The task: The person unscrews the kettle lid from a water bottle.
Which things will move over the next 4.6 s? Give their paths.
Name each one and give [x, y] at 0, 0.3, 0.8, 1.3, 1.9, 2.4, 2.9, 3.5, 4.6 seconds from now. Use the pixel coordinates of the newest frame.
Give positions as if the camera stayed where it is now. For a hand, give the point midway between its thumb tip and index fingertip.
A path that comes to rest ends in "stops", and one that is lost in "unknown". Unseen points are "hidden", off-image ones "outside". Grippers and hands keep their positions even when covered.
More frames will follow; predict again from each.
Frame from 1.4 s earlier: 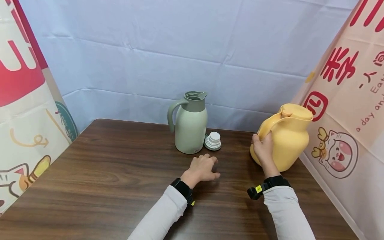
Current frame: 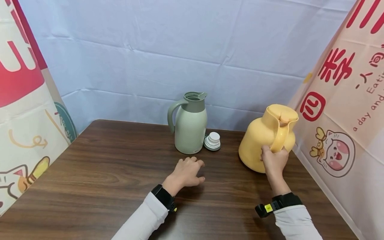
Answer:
yellow thermos kettle: [268, 141] [261, 143] [252, 146] [242, 148] [230, 150] [219, 150] [209, 149] [200, 153] [193, 154]
yellow and white kettle lid: [282, 113] [276, 115] [267, 119] [255, 121] [242, 120] [229, 120] [218, 119] [206, 121] [198, 122]
left hand: [208, 171] [203, 173] [197, 174] [189, 173] [180, 174] [168, 174] [161, 172] [158, 173] [155, 168]
right hand: [271, 148] [271, 153] [266, 157] [258, 163] [248, 166] [238, 165] [228, 165] [221, 168] [215, 168]

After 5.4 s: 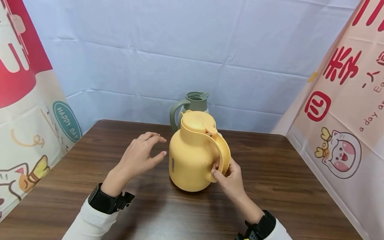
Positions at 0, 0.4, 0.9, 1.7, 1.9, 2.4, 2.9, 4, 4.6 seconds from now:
left hand: [169, 148] [174, 142] [188, 130] [212, 126] [215, 125] [217, 126] stops

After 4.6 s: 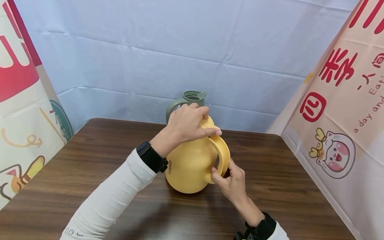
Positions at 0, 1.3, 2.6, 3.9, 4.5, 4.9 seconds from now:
left hand: [216, 127] [226, 122] [204, 106] [184, 115] [183, 124] [188, 132]

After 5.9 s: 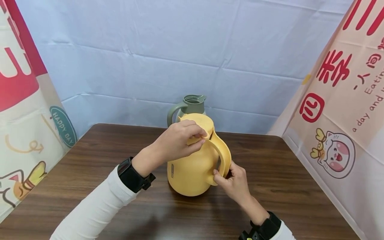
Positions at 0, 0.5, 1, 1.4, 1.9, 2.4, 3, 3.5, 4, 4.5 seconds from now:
left hand: [208, 140] [202, 138] [201, 133] [206, 129] [212, 129] [210, 127] [211, 125] [212, 123] [211, 118] [211, 113]

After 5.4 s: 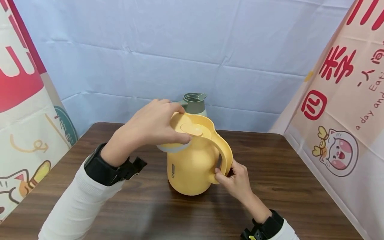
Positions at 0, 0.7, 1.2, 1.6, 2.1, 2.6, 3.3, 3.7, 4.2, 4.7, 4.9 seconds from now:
yellow and white kettle lid: [173, 134] [157, 146] [149, 153] [145, 159] [143, 166] [142, 170] [148, 173] [149, 171] [148, 165] [149, 160] [147, 159]
left hand: [191, 127] [173, 141] [164, 148] [161, 155] [158, 163] [159, 166] [156, 165] [153, 164] [148, 166] [147, 164] [147, 163]

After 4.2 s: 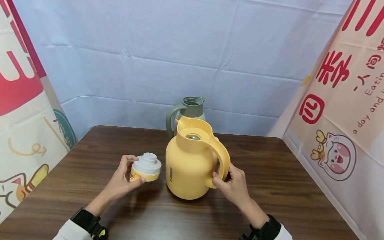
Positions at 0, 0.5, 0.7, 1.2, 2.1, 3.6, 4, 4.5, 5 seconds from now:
yellow thermos kettle: [191, 161] [192, 162] [192, 161] [191, 162] [191, 161] [193, 161] [206, 164] [228, 162] [243, 155]
yellow and white kettle lid: [146, 168] [147, 164] [145, 162] [146, 171] [147, 176] [150, 183] [164, 181] [185, 179] [202, 179]
left hand: [146, 169] [145, 168] [145, 166] [147, 173] [148, 179] [151, 186] [164, 184] [184, 181] [201, 180]
right hand: [220, 173] [220, 174] [221, 174] [221, 174] [221, 174] [222, 174] [238, 176] [260, 173] [276, 167]

